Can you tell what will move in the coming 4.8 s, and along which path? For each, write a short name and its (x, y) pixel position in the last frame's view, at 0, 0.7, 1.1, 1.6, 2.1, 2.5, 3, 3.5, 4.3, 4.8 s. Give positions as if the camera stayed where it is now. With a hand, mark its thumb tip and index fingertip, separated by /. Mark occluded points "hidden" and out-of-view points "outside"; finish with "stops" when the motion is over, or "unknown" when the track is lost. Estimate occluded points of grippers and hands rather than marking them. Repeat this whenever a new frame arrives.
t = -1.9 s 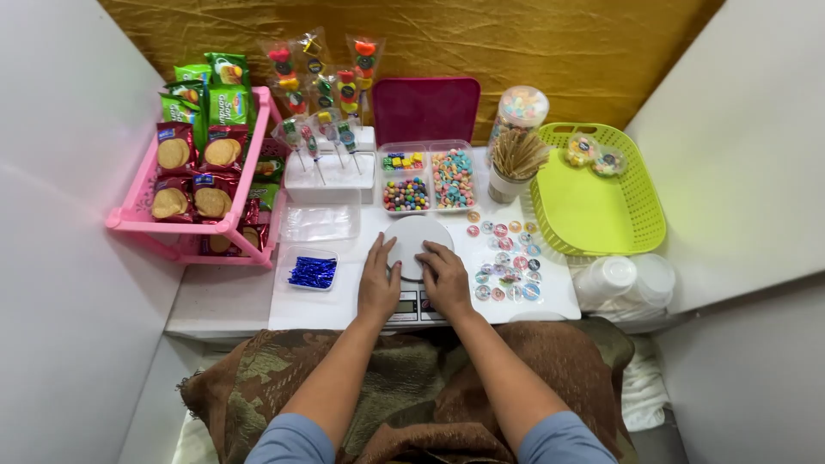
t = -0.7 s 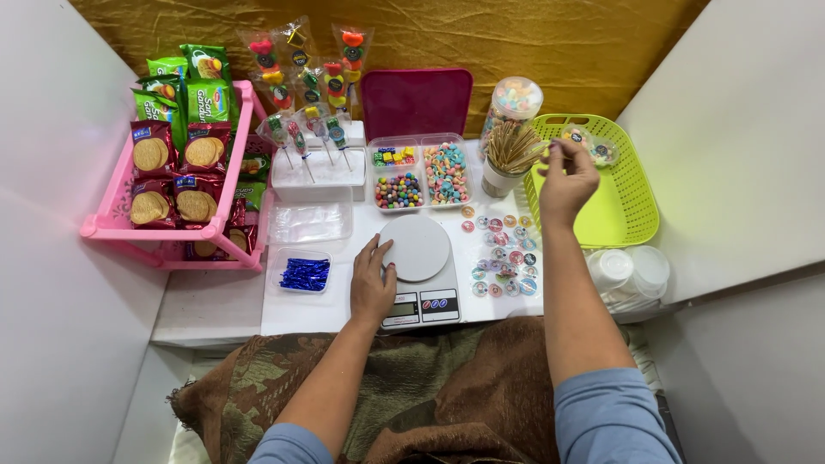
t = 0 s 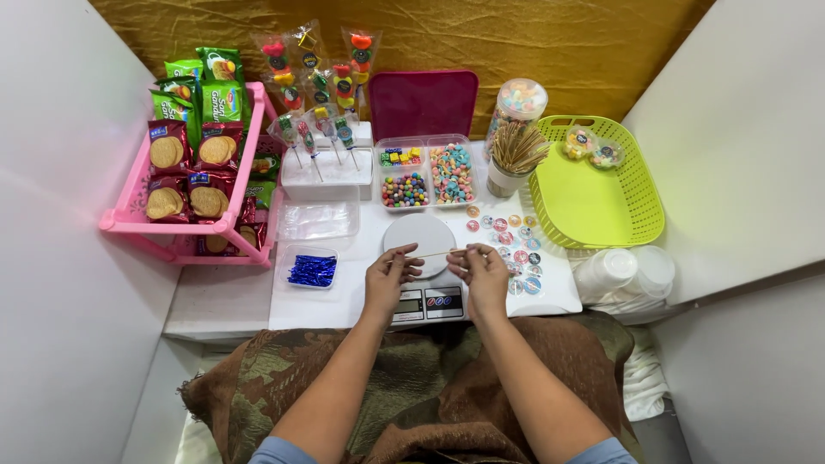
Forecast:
thin wooden skewer: (436, 254) (424, 265) (414, 261) (437, 233) stops
left hand: (399, 250)/(414, 245) (400, 247)/(420, 257) (385, 241)/(409, 252) (401, 194)/(403, 174) (396, 167)/(399, 156) (388, 159)/(390, 157) stops
right hand: (473, 250)/(471, 248) (435, 265)/(430, 267) (433, 266)/(423, 262) (455, 250)/(444, 239) stops

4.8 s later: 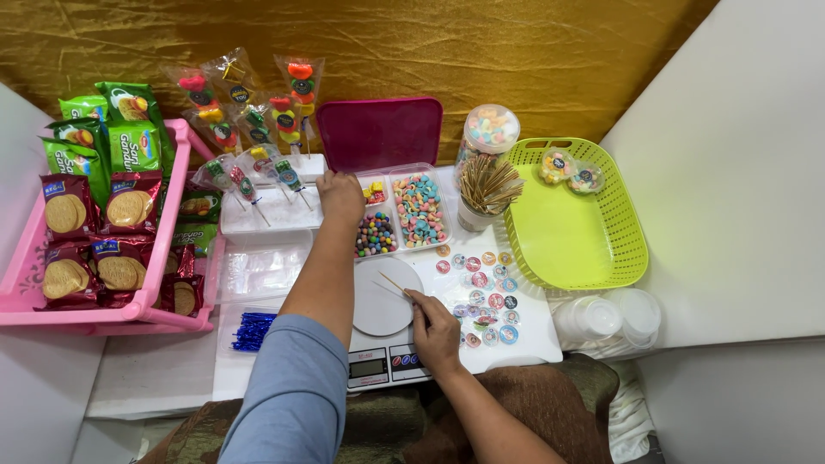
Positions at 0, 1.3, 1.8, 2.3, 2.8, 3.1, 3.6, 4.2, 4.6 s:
thin wooden skewer: (397, 286) (399, 287) (398, 290) (398, 295) (402, 297) (398, 292) (395, 301) (397, 299) (391, 316)
orange cube bead: hidden hidden hidden hidden (362, 298) (361, 309) (380, 314) (364, 308) (355, 308)
left hand: (356, 190)/(348, 183) (373, 246)/(375, 234) (359, 263)/(368, 257) (355, 264)/(362, 257) (363, 303)/(374, 295) (362, 316)/(370, 306) (381, 326)/(383, 313) (363, 313)/(364, 298) (353, 314)/(354, 294)
right hand: (418, 304)/(405, 292) (419, 305)/(407, 293) (419, 309)/(408, 297) (418, 312)/(407, 300) (421, 317)/(411, 305) (417, 315)/(406, 303) (402, 323)/(394, 311) (420, 329)/(401, 316) (417, 343)/(400, 325)

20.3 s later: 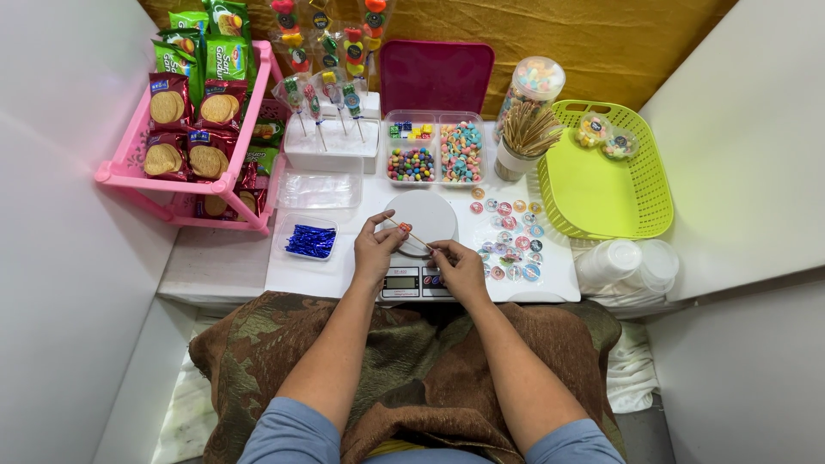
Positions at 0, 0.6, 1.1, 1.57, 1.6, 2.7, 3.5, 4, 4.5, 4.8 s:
thin wooden skewer: (415, 236) (415, 237) (418, 233) (430, 222) (431, 221) (430, 216) (427, 216) (427, 222) (421, 234) (421, 235)
orange cube bead: (405, 228) (406, 229) (409, 224) (424, 214) (425, 214) (425, 209) (422, 209) (422, 217) (414, 230) (415, 231)
yellow cube bead: hidden hidden hidden hidden hidden hidden (416, 131) (398, 194) (387, 216) (389, 216)
left hand: (404, 231)/(392, 213) (407, 230)/(394, 212) (394, 221)/(392, 208) (388, 220)/(385, 206) (387, 218)/(384, 204) (423, 139)/(420, 132) (411, 139)/(420, 127) (393, 199)/(394, 185) (388, 223)/(384, 207) (389, 224)/(385, 209)
right hand: (435, 254)/(429, 248) (435, 254)/(429, 250) (439, 251)/(432, 246) (448, 245)/(443, 240) (448, 245)/(443, 240) (450, 236)/(445, 233) (448, 236)/(442, 233) (448, 243)/(443, 239) (449, 251)/(442, 243) (449, 250)/(442, 242)

